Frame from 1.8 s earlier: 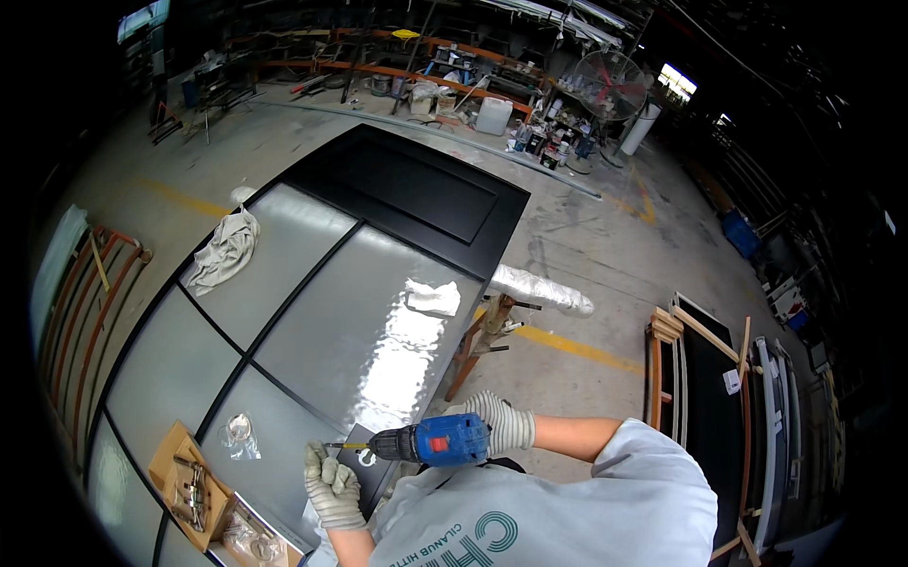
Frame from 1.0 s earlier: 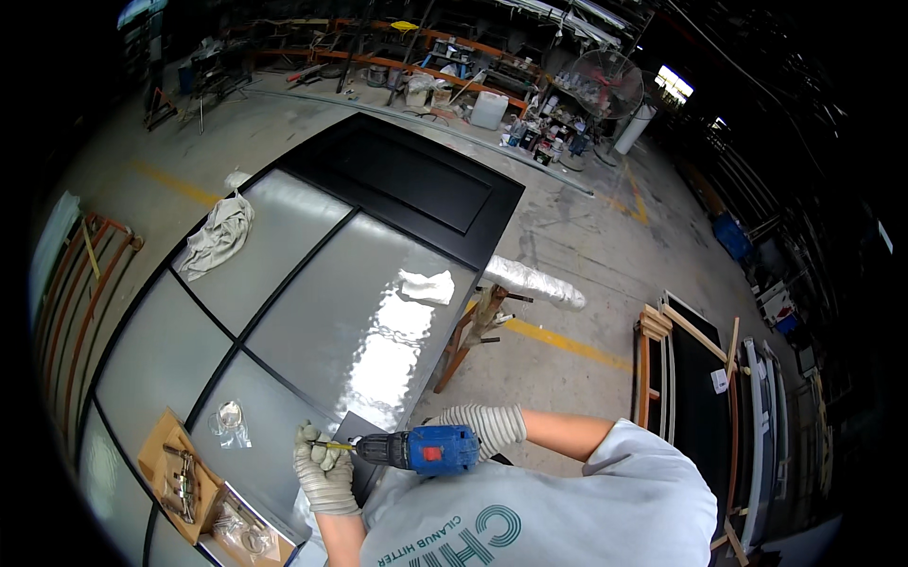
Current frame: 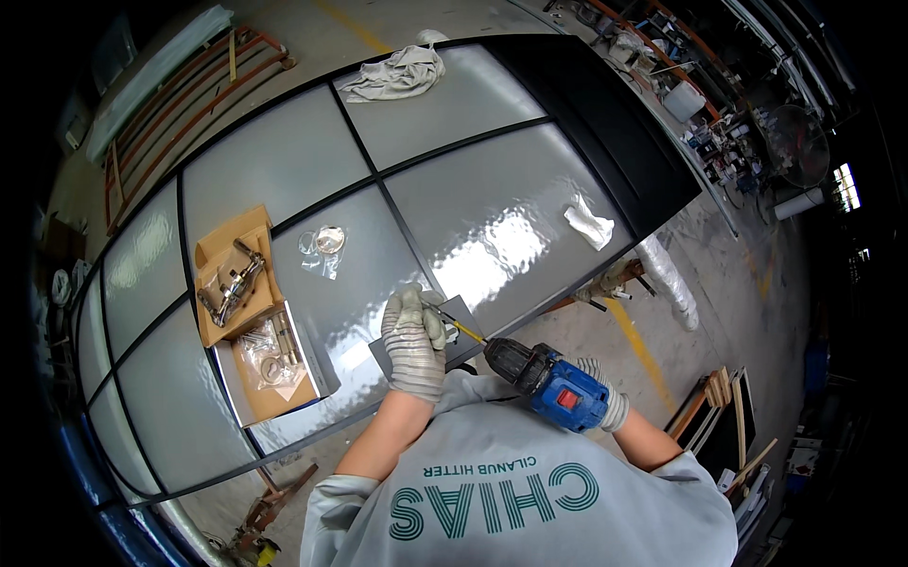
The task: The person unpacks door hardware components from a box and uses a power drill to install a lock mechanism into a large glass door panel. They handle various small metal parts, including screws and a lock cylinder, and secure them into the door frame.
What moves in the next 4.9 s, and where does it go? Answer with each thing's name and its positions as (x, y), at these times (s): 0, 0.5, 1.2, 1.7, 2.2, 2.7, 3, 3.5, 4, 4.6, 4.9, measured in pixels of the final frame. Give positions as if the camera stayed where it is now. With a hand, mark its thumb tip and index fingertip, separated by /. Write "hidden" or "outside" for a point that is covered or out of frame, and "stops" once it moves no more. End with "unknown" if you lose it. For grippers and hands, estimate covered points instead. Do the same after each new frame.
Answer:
blue cordless drill: (556, 386) (554, 380) (539, 375) (531, 374) (550, 339) (546, 236) (539, 235) (530, 223) hidden hidden hidden
long thin metal screw: (428, 305) (431, 305) (410, 303) (406, 310) hidden hidden hidden hidden hidden hidden hidden
left hand: (409, 288)/(421, 285) (410, 283)/(420, 283) (390, 281)/(400, 280) (382, 283)/(390, 280) (356, 285)/(363, 284) (332, 307)/(326, 302) (338, 309)/(333, 301) (501, 321)/(482, 298) (671, 358)/(673, 344) (758, 312)/(756, 304) (773, 315)/(770, 309)
right hand: (543, 387)/(530, 381) (538, 380)/(527, 372) (530, 387)/(518, 375) (527, 387)/(518, 371) (538, 363)/(521, 345) (520, 250)/(522, 243) (521, 252)/(519, 234) (579, 390)/(588, 376) (679, 414)/(678, 410) (707, 409)/(702, 413) (722, 393)/(718, 396)

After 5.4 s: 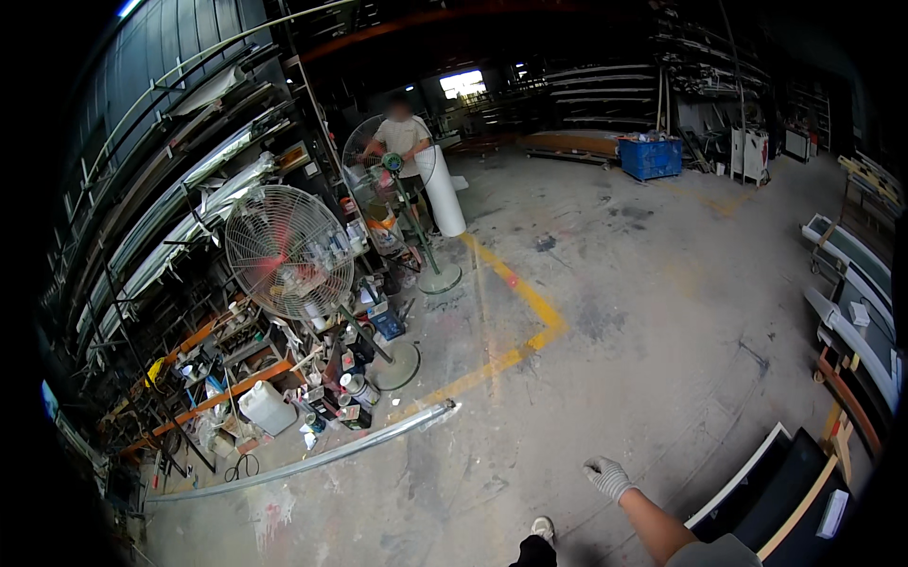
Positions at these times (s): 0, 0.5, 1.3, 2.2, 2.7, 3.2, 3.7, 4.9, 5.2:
left hand: outside (521, 341)/(516, 342) (490, 238)/(488, 244) (478, 194)/(477, 198) (464, 186)/(462, 190) (458, 176)/(458, 180) (455, 175)/(454, 178) stops
right hand: (586, 470)/(586, 466) (656, 448)/(660, 453) (570, 256)/(572, 259) (517, 191)/(520, 194) (525, 197)/(530, 199) (487, 189)/(490, 191) (481, 188)/(484, 191) stops

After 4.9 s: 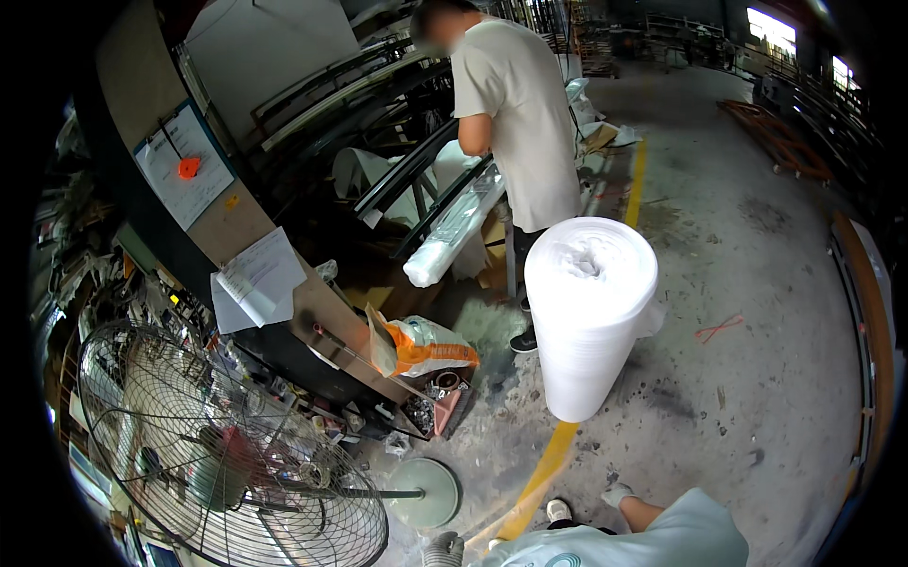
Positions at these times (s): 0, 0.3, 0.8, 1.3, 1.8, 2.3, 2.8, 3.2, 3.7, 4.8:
white foam wrap roll: (587, 315) (587, 315) (587, 315) (587, 315) (587, 315) (587, 315) (587, 315) (618, 335) stops
left hand: (461, 539)/(456, 535) (458, 539)/(453, 534) (460, 546)/(454, 541) (461, 546)/(454, 542) (471, 541)/(466, 536) (505, 453)/(490, 435) (467, 314)/(455, 305) (397, 256)/(382, 253) (399, 257)/(393, 259) (452, 239)/(445, 222)
right hand: (600, 497)/(608, 494) (588, 500)/(598, 498) (596, 499)/(606, 495) (585, 496)/(596, 492) (595, 500)/(604, 495) (598, 447)/(601, 442) (627, 355)/(636, 346) (566, 268)/(588, 258) (566, 253)/(579, 240) (578, 265)/(594, 256)

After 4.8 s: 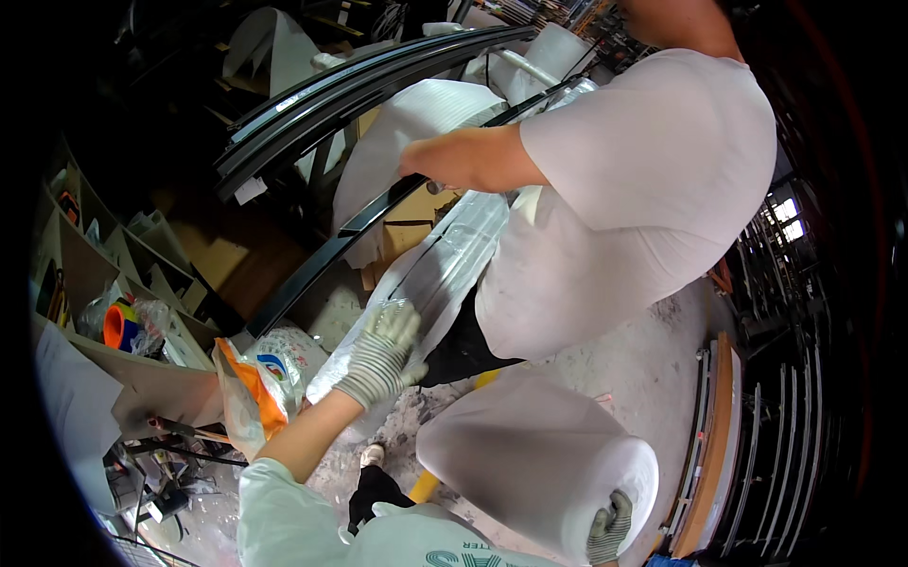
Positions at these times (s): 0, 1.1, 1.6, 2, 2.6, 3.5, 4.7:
white foam wrap roll: (542, 462) (547, 464) (525, 428) (525, 428) hidden hidden hidden
right hand: (601, 505)/(615, 491) (583, 521)/(602, 503) outside outside outside unknown

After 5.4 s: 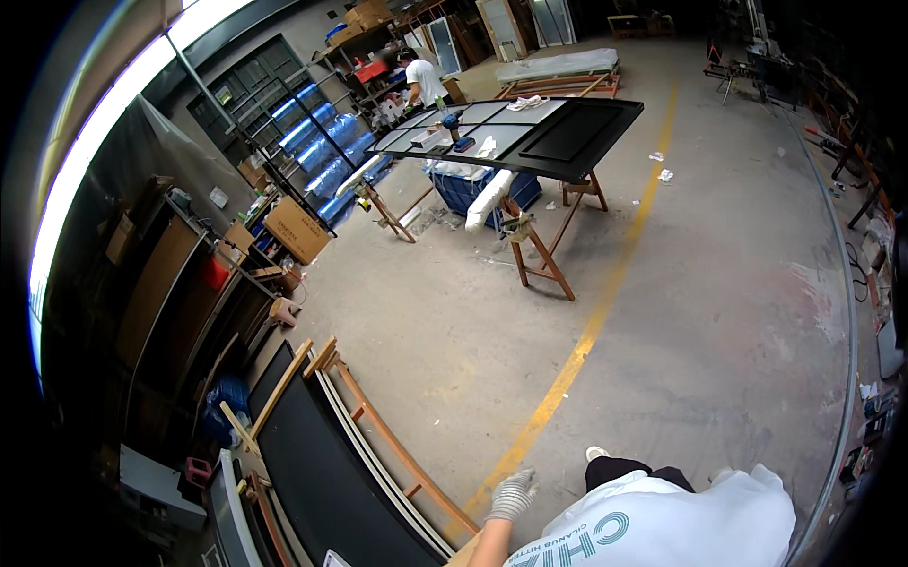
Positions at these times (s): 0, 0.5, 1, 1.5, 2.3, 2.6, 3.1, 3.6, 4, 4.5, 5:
blue cordless drill: (455, 129) (455, 129) (455, 129) (455, 129) (439, 126) (436, 148) (429, 139) (426, 138) (426, 146) stops
left hand: (533, 489)/(527, 479) (437, 436)/(437, 441) (409, 240)/(410, 239) (391, 230)/(392, 232) (453, 150)/(454, 151) (448, 133)/(452, 135) (446, 133)/(448, 135) (445, 136)/(447, 137) (449, 141)/(450, 142) (453, 149)/(456, 147) (451, 152)/(453, 151)
right hand: (702, 478)/(707, 476) (481, 283)/(484, 282) (453, 228)/(456, 227) (451, 152)/(465, 144) (440, 140)/(449, 139) (435, 161)/(439, 158) (429, 153)/(431, 149) (425, 152)/(427, 149) (425, 160)/(430, 156) stops

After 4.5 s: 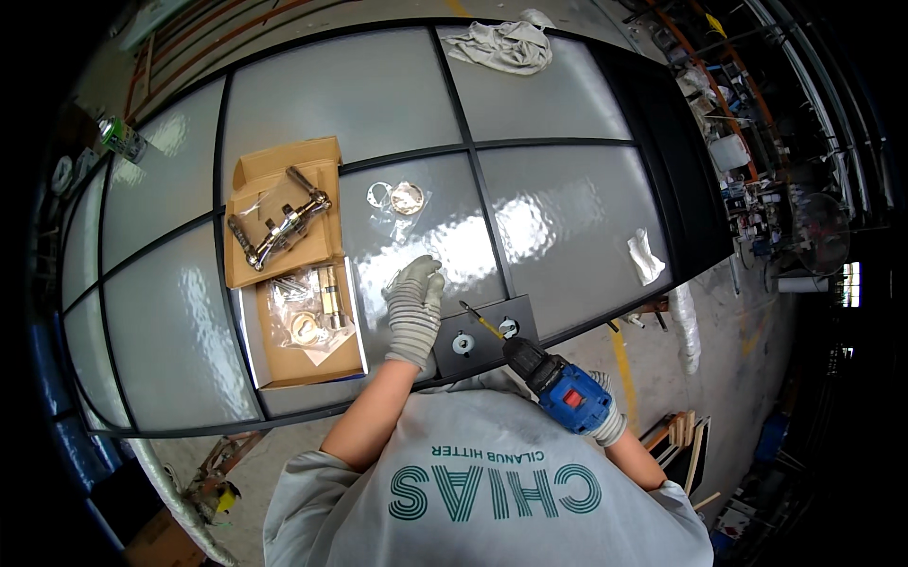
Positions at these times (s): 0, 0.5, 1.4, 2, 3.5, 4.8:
blue cordless drill: (563, 390) (574, 387) (568, 396) (572, 392) (563, 389) (641, 257)
long thin metal screw: (452, 273) (450, 248) (450, 248) (450, 248) hidden hidden
left hand: (440, 279)/(433, 262) (399, 279)/(393, 273) (444, 283)/(448, 275) (444, 284)/(447, 277) (426, 278)/(427, 267) (408, 273)/(401, 262)
right hand: (548, 401)/(541, 381) (554, 394)/(544, 380) (553, 393)/(541, 376) (550, 397)/(537, 381) (547, 400)/(537, 385) (619, 254)/(619, 255)

